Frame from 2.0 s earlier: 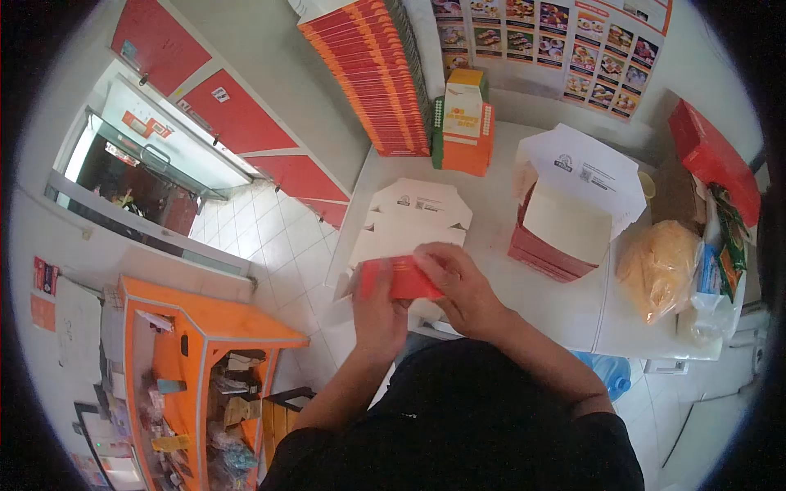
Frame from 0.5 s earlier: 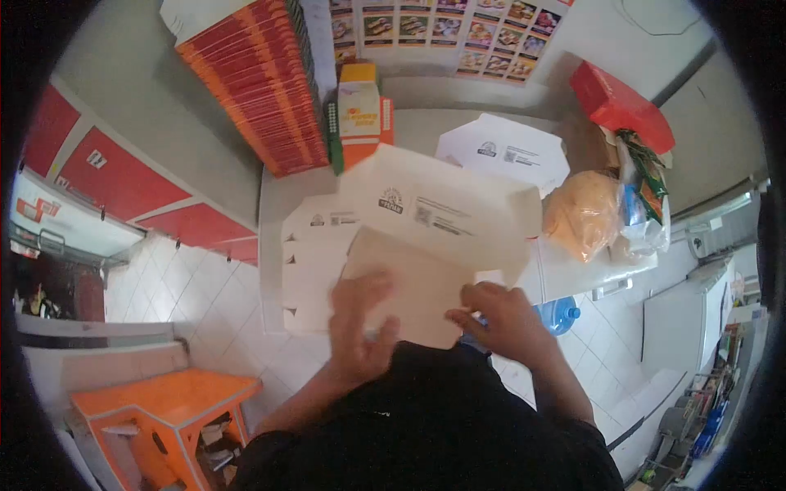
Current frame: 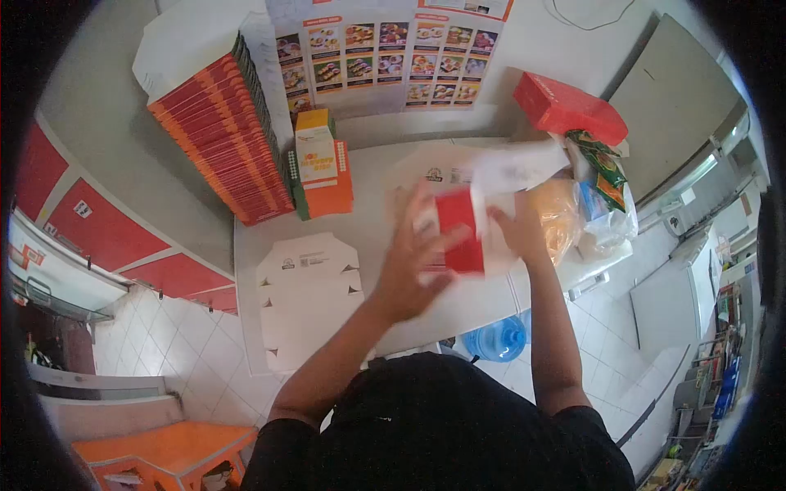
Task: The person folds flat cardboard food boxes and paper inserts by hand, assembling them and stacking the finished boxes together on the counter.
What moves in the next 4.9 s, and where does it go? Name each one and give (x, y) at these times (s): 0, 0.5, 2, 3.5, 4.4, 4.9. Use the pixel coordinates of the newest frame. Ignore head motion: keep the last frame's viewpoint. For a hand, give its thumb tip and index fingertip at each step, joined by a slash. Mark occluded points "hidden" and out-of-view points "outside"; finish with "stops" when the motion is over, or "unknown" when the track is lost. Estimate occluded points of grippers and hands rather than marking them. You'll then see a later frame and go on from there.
red and white cardboard food box: (464, 223) (453, 205) (452, 216) stops
stack of flat cardboard box blanks: (307, 295) (307, 295) (307, 301) (322, 293) (333, 300) (327, 298)
left hand: (452, 252)/(450, 228) (407, 232)/(406, 208) (322, 364)/(314, 368) (280, 314)/(251, 307) (303, 363)/(286, 338) (319, 353)/(280, 331)
right hand: (495, 209)/(506, 194) (492, 216)/(497, 202) (362, 285)/(367, 274) (365, 300)/(363, 294) (378, 252)/(356, 243) (318, 303)/(333, 241)

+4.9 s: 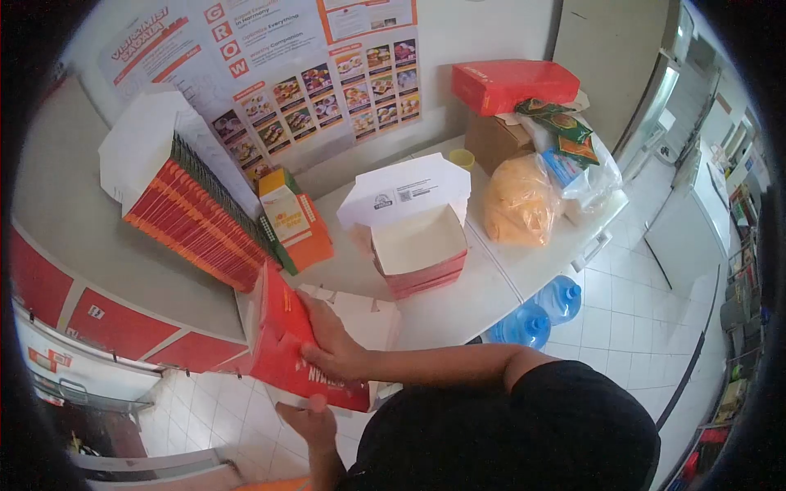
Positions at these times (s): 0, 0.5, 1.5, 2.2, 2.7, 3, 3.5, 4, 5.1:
stack of flat cardboard box blanks: (298, 344) (335, 360) (339, 369) (350, 364) (277, 335) (331, 389) (343, 361) (343, 372) (354, 318)
left hand: (314, 392)/(283, 380) (306, 364)/(291, 350) (318, 360)/(313, 343) (329, 354)/(321, 342) (244, 382)/(202, 393) (293, 391)/(278, 364) (340, 373)/(312, 362) (327, 376)/(308, 368) (281, 360)/(291, 352)
right hand: (295, 349)/(299, 293) (305, 316)/(285, 332) (339, 342)/(332, 332) (332, 326)/(323, 305) (302, 332)/(302, 311) (320, 367)/(307, 360) (340, 380)/(320, 352) (324, 369)/(312, 339) (334, 406)/(299, 383)

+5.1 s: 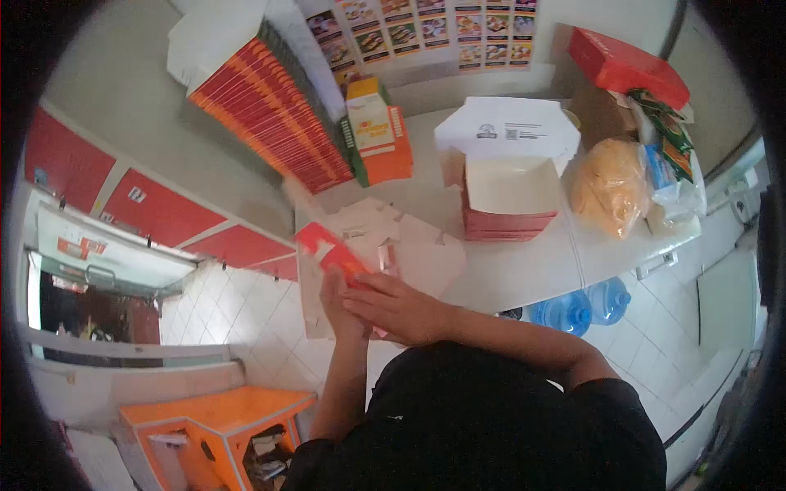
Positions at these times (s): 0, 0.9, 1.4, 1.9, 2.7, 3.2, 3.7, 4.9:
red and white cardboard food box: (338, 260) (360, 285) (418, 308) (404, 263) (420, 259) hidden hidden (513, 162)
left hand: (333, 271)/(345, 266) (360, 310)/(370, 291) (373, 292)/(374, 280) (396, 289)/(393, 275) (397, 283)/(389, 266) unknown
right hand: (376, 336)/(348, 302) (387, 321)/(375, 290) (400, 329)/(388, 299) (396, 345)/(402, 316) (376, 361)/(385, 330) unknown

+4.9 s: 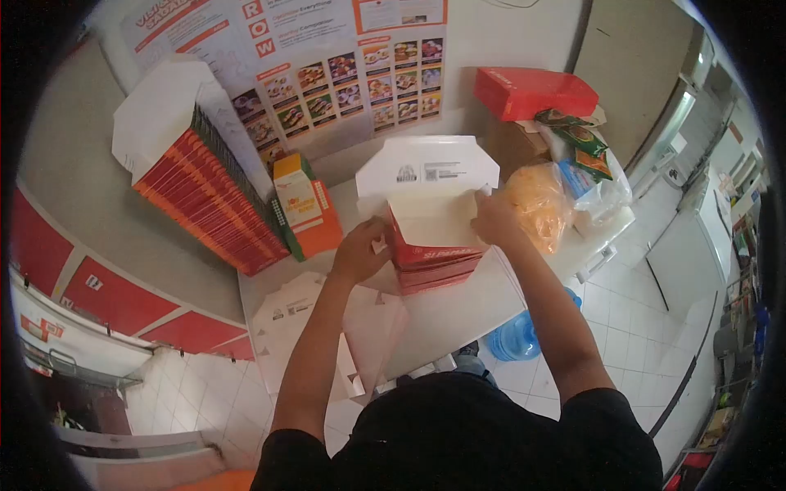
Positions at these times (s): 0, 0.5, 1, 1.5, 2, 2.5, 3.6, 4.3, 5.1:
red and white cardboard food box: hidden hidden (306, 344) (293, 336) (336, 331) (356, 359) (334, 313) (309, 276) hidden
left hand: (389, 248)/(389, 225) (394, 271)/(387, 239) (350, 359)/(327, 344) (286, 346)/(286, 343) (309, 356)/(323, 344) (334, 376)/(325, 360) (299, 364)/(303, 353) (251, 345)/(260, 329) unknown
right hand: (474, 218)/(478, 200) (472, 214)/(473, 206) (446, 219)/(457, 217) (349, 392)/(324, 357) (327, 364)/(316, 336) (370, 362)/(357, 341) (368, 340)/(377, 317) (337, 360)/(337, 352) unknown

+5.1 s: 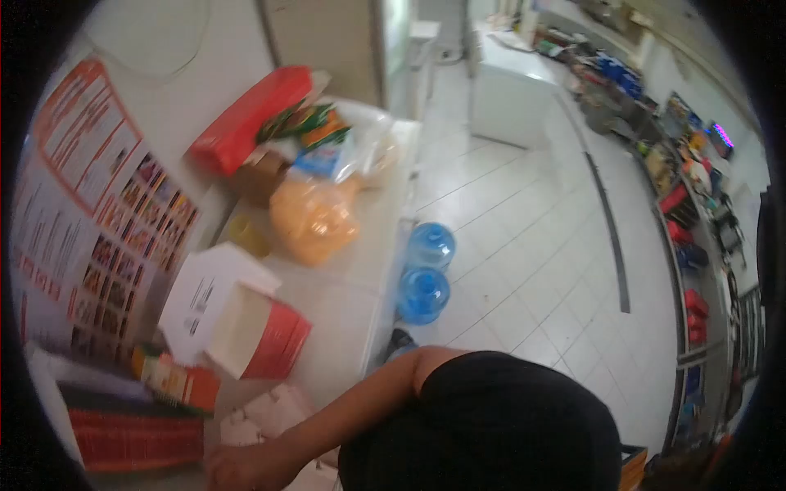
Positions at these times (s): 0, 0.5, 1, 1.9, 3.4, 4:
red and white cardboard food box: hidden hidden hidden (252, 444) (235, 322) (235, 322)
red and white cardboard food box: hidden hidden hidden hidden (269, 472) (247, 486)

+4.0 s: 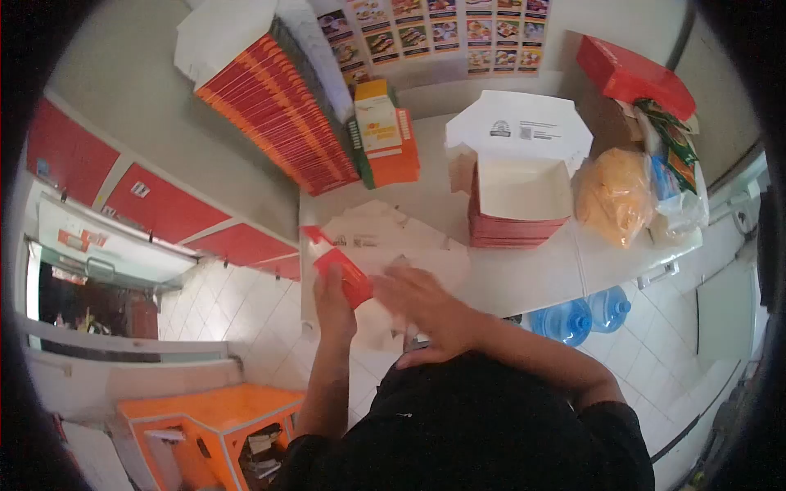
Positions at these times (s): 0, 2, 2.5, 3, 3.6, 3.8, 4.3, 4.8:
red and white cardboard food box: (344, 273) hidden hidden hidden (436, 278) (430, 272) (444, 281) (541, 134)

